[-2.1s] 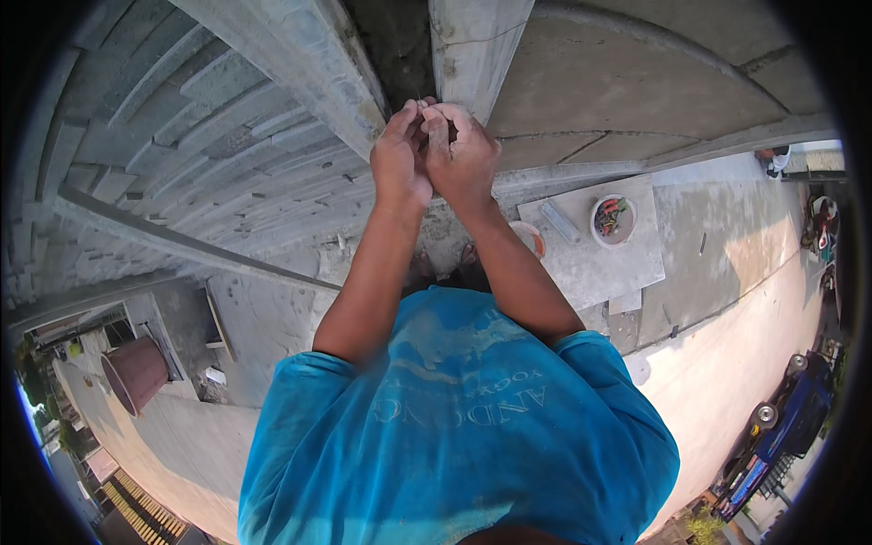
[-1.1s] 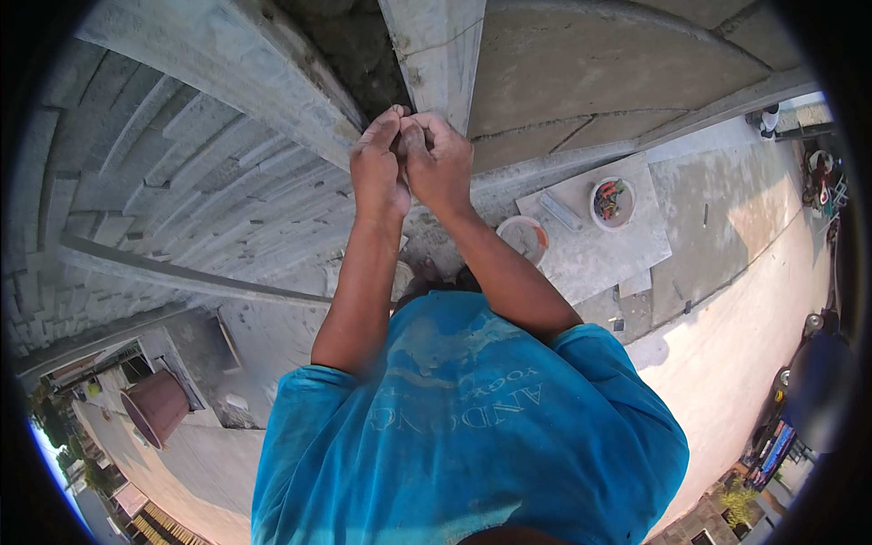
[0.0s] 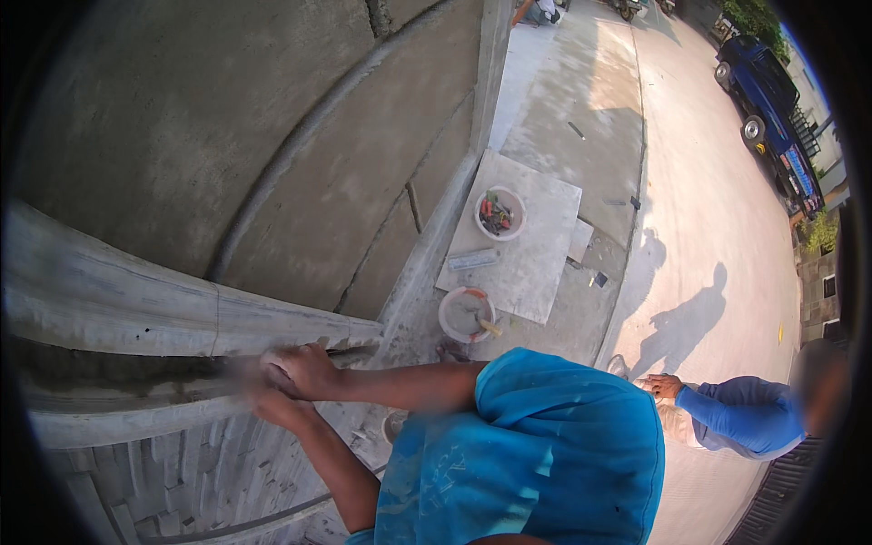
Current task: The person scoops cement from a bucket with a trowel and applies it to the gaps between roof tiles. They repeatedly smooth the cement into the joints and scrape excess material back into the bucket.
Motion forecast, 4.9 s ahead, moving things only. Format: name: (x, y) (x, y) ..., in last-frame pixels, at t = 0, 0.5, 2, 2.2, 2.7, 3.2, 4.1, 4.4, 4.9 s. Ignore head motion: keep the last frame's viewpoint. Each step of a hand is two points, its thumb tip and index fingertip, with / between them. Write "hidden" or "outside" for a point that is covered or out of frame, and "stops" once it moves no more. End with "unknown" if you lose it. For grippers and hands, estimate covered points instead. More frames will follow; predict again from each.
thin string line: hidden (258, 360) (310, 361) (304, 367) hidden hidden (295, 369) (275, 357) (306, 345)
left hand: (245, 370)/(251, 358) (250, 365)/(254, 359) (259, 350)/(255, 348) (250, 353)/(250, 350) (232, 363)/(232, 356) (237, 364)/(233, 356) (251, 353)/(243, 349) (304, 383)/(300, 371) (357, 381)/(374, 373)
right hand: (271, 367)/(269, 361) (266, 361)/(268, 364) (349, 371)/(321, 357) (342, 376)/(314, 365) (331, 376)/(306, 367) (324, 370)/(301, 362) (328, 375)/(308, 365) (338, 373)/(341, 375) (340, 368)/(343, 373)

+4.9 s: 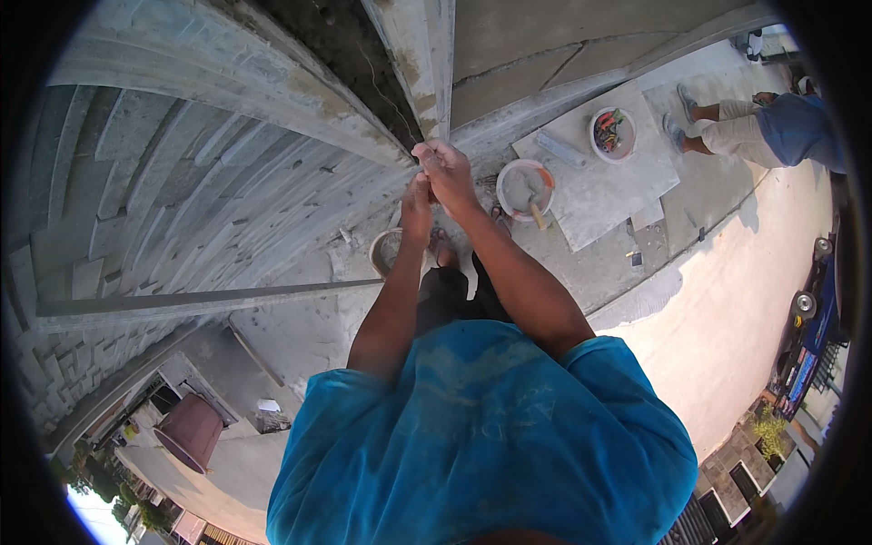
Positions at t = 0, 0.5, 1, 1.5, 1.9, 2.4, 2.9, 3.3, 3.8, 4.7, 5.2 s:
thin string line: (391, 104) (379, 99) hidden hidden hidden hidden hidden (397, 122) (420, 186) (408, 142) (402, 123)
left hand: (418, 175)/(438, 179) (416, 180)/(427, 178) (420, 187)/(421, 190) (407, 181)/(416, 176) (401, 185)/(407, 175) (422, 186)/(424, 173) (429, 182)/(427, 172) (419, 161)/(425, 161) (392, 146)/(402, 154) (413, 145)/(413, 139) (418, 161)/(421, 154)
right hand: (420, 148)/(415, 156) (388, 109)/(388, 126) (388, 106)/(389, 122) (387, 101)/(387, 117) (400, 100)/(387, 103) (382, 129)/(378, 101) (396, 128)/(391, 101) (410, 138)/(412, 115) (425, 198)/(421, 202) (424, 148)/(416, 143) (416, 147)/(409, 143)

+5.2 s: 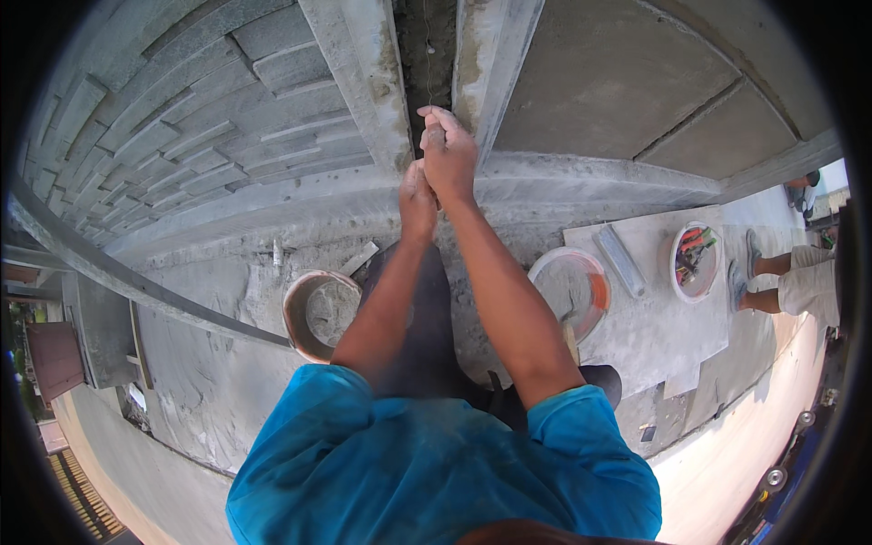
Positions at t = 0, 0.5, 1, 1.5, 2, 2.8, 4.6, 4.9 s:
thin string line: (429, 79) (437, 37) (437, 34) (441, 53) (440, 40) hidden (442, 64) (438, 126)
left hand: (424, 166)/(435, 161) (449, 172)/(446, 157) (446, 177)/(445, 162) (453, 178)/(455, 165) (429, 179)/(444, 182) (445, 176)/(461, 171) (438, 189)/(443, 176) (425, 192)/(435, 196)
right hand: (432, 121)/(423, 114) (431, 98)/(434, 70) (431, 85)/(429, 60) (439, 90)/(443, 72) (435, 97)/(440, 72) (426, 72)/(440, 35) (432, 118)/(433, 95) (430, 169)/(425, 172)

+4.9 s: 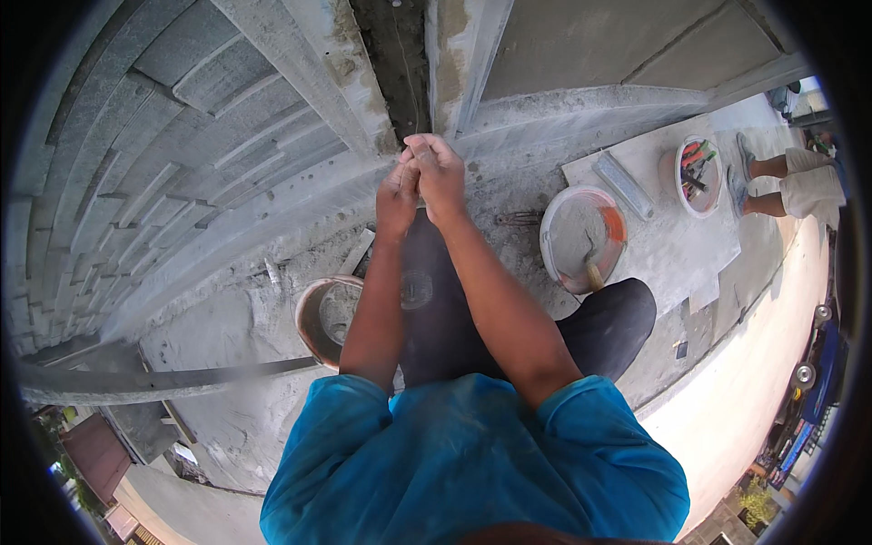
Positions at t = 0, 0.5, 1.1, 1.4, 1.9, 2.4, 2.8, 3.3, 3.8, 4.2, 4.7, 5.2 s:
left hand: (415, 165)/(425, 166) (425, 120)/(439, 106) (405, 99)/(401, 93) (398, 97)/(394, 92) (402, 95)/(398, 90) (401, 93)/(396, 88) (399, 95)/(397, 88) (388, 98)/(387, 99) (404, 165)/(408, 157) (440, 234)/(436, 235) (563, 258)/(540, 252) (538, 268)/(535, 260)
right hand: (415, 140)/(409, 143) (398, 139)/(401, 159) (398, 127)/(397, 147) (398, 129)/(395, 143) (397, 136)/(395, 124) (406, 136)/(405, 140) (413, 128)/(410, 116) (390, 120)/(385, 122) (393, 90)/(390, 112) (400, 95)/(398, 115) (588, 273)/(594, 265) (592, 292)/(603, 274)

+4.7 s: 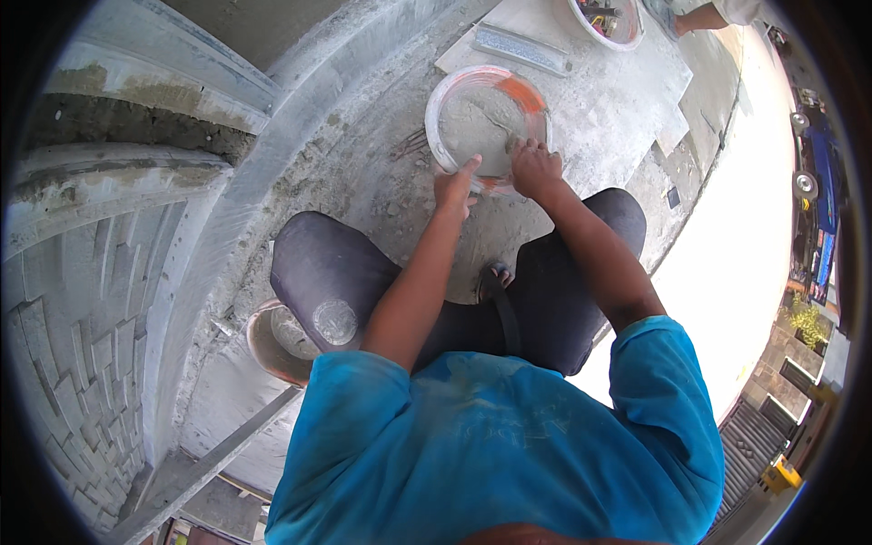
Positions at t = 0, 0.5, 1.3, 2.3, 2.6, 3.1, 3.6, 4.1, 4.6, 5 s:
white and orange cement bucket: (488, 128) (481, 147) (416, 211) (403, 224) (400, 228) (407, 221) (403, 228) (393, 225) (383, 235) (383, 235)
wooden-handled trowel: (512, 142) (523, 153) (426, 197) (455, 241) (463, 254) stops
blue-handled pincers: (410, 142) (410, 142) (410, 142) (410, 142) (410, 142) (410, 142) (434, 142) (628, 67) (631, 42) (631, 42)
left hand: (479, 162)/(455, 166) (459, 185)/(454, 177) (399, 256)/(399, 254) (376, 260)/(373, 252) (355, 253)/(354, 252) (360, 243)/(352, 229) (348, 257)/(333, 245) (338, 244)/(320, 233) (320, 240)/(293, 232) (540, 172)/(526, 174)
right hand: (519, 163)/(523, 150) (529, 185)/(533, 158) (463, 209)/(458, 206) (388, 243)/(382, 233) (464, 261)/(466, 249) (492, 157)/(483, 144) (453, 131)/(444, 122) (606, 88)/(616, 92) (638, 145)/(645, 148) (662, 136)/(663, 151)

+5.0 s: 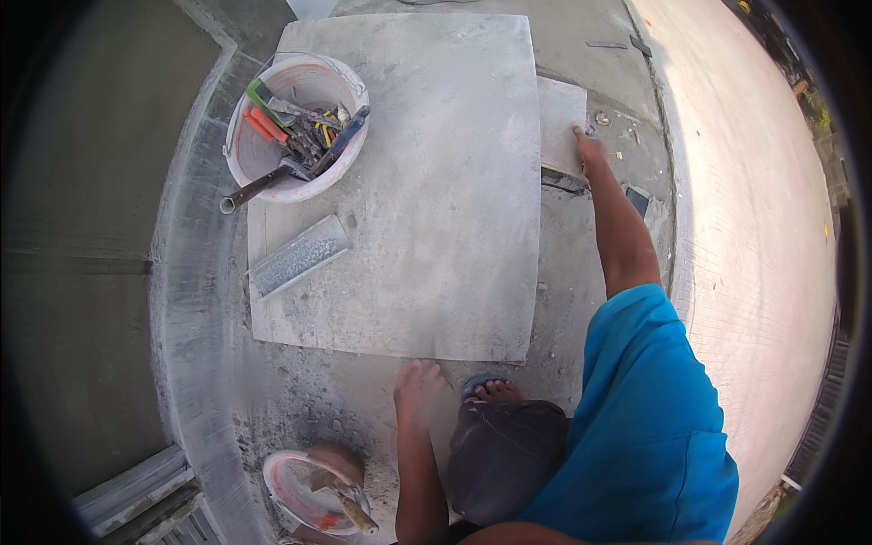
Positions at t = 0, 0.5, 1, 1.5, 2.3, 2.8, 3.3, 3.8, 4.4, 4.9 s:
large grey plywood board: (406, 188) (408, 185) (407, 209) (404, 193) (417, 179) (400, 193) (390, 213) (288, 202) (233, 211) (324, 229)
left hand: (411, 366)/(413, 361) (413, 358)/(414, 361) (384, 353)/(395, 344) (346, 341)/(367, 332) (340, 306)/(357, 303) (325, 331)/(339, 321) (300, 337)/(316, 319) (238, 359)/(250, 352) (221, 376)/(239, 368) (236, 382)/(274, 363)
right hand: (569, 128)/(590, 139) (575, 120)/(583, 132) (584, 124)/(582, 140) (584, 127)/(586, 145) (547, 162)/(530, 162) (520, 138)/(507, 135) (555, 133)/(569, 129) (540, 140)/(564, 126) (548, 145)/(567, 135) (363, 144)/(385, 111)

